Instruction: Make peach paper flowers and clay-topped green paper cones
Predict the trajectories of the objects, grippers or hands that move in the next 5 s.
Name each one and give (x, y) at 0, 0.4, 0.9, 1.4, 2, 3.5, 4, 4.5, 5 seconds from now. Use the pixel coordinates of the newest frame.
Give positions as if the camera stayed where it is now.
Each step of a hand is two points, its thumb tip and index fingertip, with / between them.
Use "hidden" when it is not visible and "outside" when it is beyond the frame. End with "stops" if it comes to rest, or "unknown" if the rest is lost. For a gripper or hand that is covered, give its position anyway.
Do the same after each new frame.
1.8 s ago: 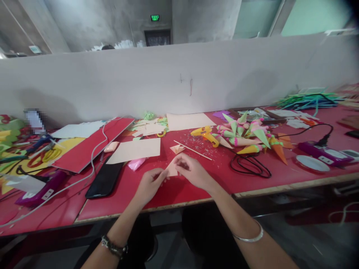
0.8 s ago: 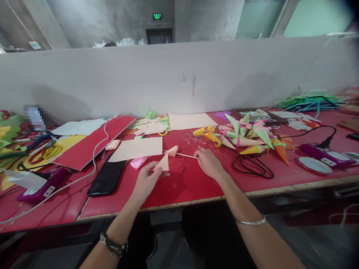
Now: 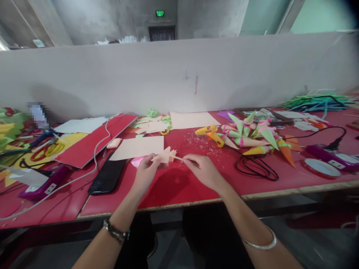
folded peach paper petal: (163, 156) (164, 152) (175, 162) (176, 163) (179, 169) (180, 173) (179, 174) (172, 176) (175, 173)
thin wooden stick: (182, 159) (180, 162) (179, 169) (180, 170) (184, 172) (180, 178) (181, 179) (185, 179) (181, 178)
left hand: (161, 159)/(161, 163) (162, 156)/(162, 157) (170, 164)/(173, 169) (167, 165)/(172, 179) (168, 165)/(170, 180) (170, 168)/(163, 188) (168, 167)/(169, 187) (166, 165)/(165, 183) (167, 167)/(161, 186)
right hand: (185, 160)/(182, 164) (183, 163)/(178, 167) (176, 169)/(172, 169) (178, 168)/(176, 175) (176, 172)/(166, 166) (172, 178)/(165, 180) (173, 178)/(168, 185) (175, 176)/(172, 178) (172, 175)/(168, 185)

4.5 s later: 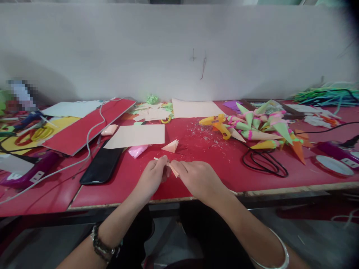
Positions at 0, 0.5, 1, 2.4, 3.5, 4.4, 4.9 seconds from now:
folded peach paper petal: (174, 169) (178, 166) (174, 165) (172, 164) (161, 159) hidden hidden
folded peach paper petal: (171, 146) (171, 146) (171, 146) (171, 146) (171, 146) (165, 158) (172, 152)
thin wooden stick: (190, 173) (187, 172) (190, 174) (192, 170) (189, 149) (188, 150) (187, 162)
left hand: (167, 156)/(166, 176) (169, 158)/(162, 179) (170, 154)/(169, 173) (168, 154)/(162, 176) (154, 165)/(152, 167) (163, 157)/(162, 171) (171, 160)/(171, 169)
right hand: (177, 168)/(173, 170) (175, 168)/(169, 179) (175, 164)/(175, 175) (176, 168)/(183, 173) (182, 150)/(180, 144) (176, 151)/(173, 152) (176, 155)/(173, 146)

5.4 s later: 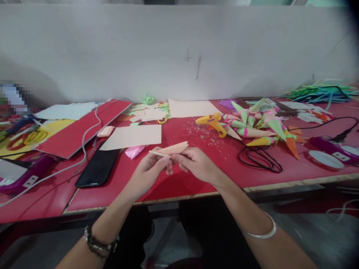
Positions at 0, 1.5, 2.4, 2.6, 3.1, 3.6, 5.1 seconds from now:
folded peach paper petal: (173, 149) (170, 157) (171, 161) (171, 161) (175, 159) (177, 162) (161, 163)
thin wooden stick: (181, 160) (178, 165) (175, 170) (175, 170) (177, 170) stops
left hand: (168, 157)/(171, 165) (163, 156)/(159, 174) (159, 158)/(153, 176) (159, 157)/(156, 173) (164, 162)/(156, 182) (164, 157)/(158, 177) (157, 155)/(152, 177)
right hand: (172, 156)/(173, 169) (165, 164)/(160, 162) (168, 169)/(169, 182) (165, 168)/(153, 164) (167, 165)/(168, 180) (169, 166)/(165, 173) (168, 166)/(161, 164)

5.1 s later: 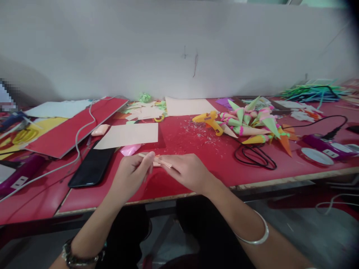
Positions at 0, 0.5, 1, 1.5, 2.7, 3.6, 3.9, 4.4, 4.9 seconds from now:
folded peach paper petal: hidden hidden (156, 161) (156, 161) (156, 161) (156, 161) (156, 161) (159, 159) (166, 154)
folded peach paper petal: (158, 162) (163, 162) (157, 163) (156, 163) (159, 157) (145, 152) (147, 152) (153, 156) (162, 154)
thin wooden stick: (174, 167) (175, 169) (175, 169) (175, 166) (179, 162) (189, 150) (198, 146) stops
left hand: (153, 154)/(148, 176) (157, 157)/(158, 165) (152, 154)/(147, 173) (153, 156)/(152, 171) (155, 157)/(155, 164) (139, 148)/(138, 149) (148, 150)/(149, 150) (153, 153)/(155, 150) (164, 162)/(163, 162)
right hand: (164, 165)/(157, 162) (163, 164)/(161, 174) (161, 166)/(161, 167) (162, 164)/(160, 167) (163, 165)/(161, 152) (182, 154)/(176, 150) (175, 148)/(172, 137) (165, 161)/(158, 156) (169, 156)/(162, 157)

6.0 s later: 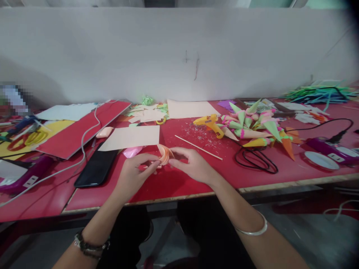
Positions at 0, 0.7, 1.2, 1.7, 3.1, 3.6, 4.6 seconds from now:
folded peach paper petal: (167, 155) (165, 155) (163, 154) (166, 156) (179, 152) (176, 151) (170, 154)
folded peach paper petal: (163, 155) (160, 155) (159, 156) (161, 157) (156, 163) (160, 162) (165, 157)
left hand: (160, 161)/(162, 162) (157, 163)/(159, 165) (155, 164)/(157, 166) (158, 164)/(160, 165) (152, 162)/(151, 159) (154, 159)/(158, 160) (160, 165)/(158, 162)
right hand: (168, 162)/(162, 153) (165, 163)/(159, 152) (164, 162)/(158, 154) (169, 159)/(160, 153) (189, 148)/(187, 148) (178, 150)/(175, 152) (177, 151)/(175, 154)

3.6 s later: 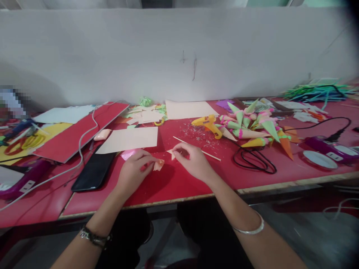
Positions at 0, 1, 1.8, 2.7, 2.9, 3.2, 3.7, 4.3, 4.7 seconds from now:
folded peach paper petal: (173, 153) (167, 157) (168, 156) (169, 159) (170, 159) (169, 158) (169, 157) (173, 152) (175, 151)
folded peach paper petal: (158, 164) (162, 160) (162, 159) (164, 168) (165, 168) (167, 167) (166, 166) (164, 159) (159, 151)
left hand: (151, 161)/(156, 162) (158, 168)/(155, 165) (160, 168)/(159, 166) (154, 167)/(157, 168) (156, 166)/(159, 160) (165, 172)/(166, 170) (167, 170)/(166, 166) (161, 167)/(162, 166) (154, 155)/(155, 155)
right hand: (175, 152)/(172, 154) (174, 153)/(172, 157) (173, 154)/(172, 157) (171, 159)/(166, 157) (171, 158)/(168, 157) (171, 157)/(167, 155) (170, 157)/(167, 156) (180, 150)/(175, 150) (211, 133)/(217, 129)

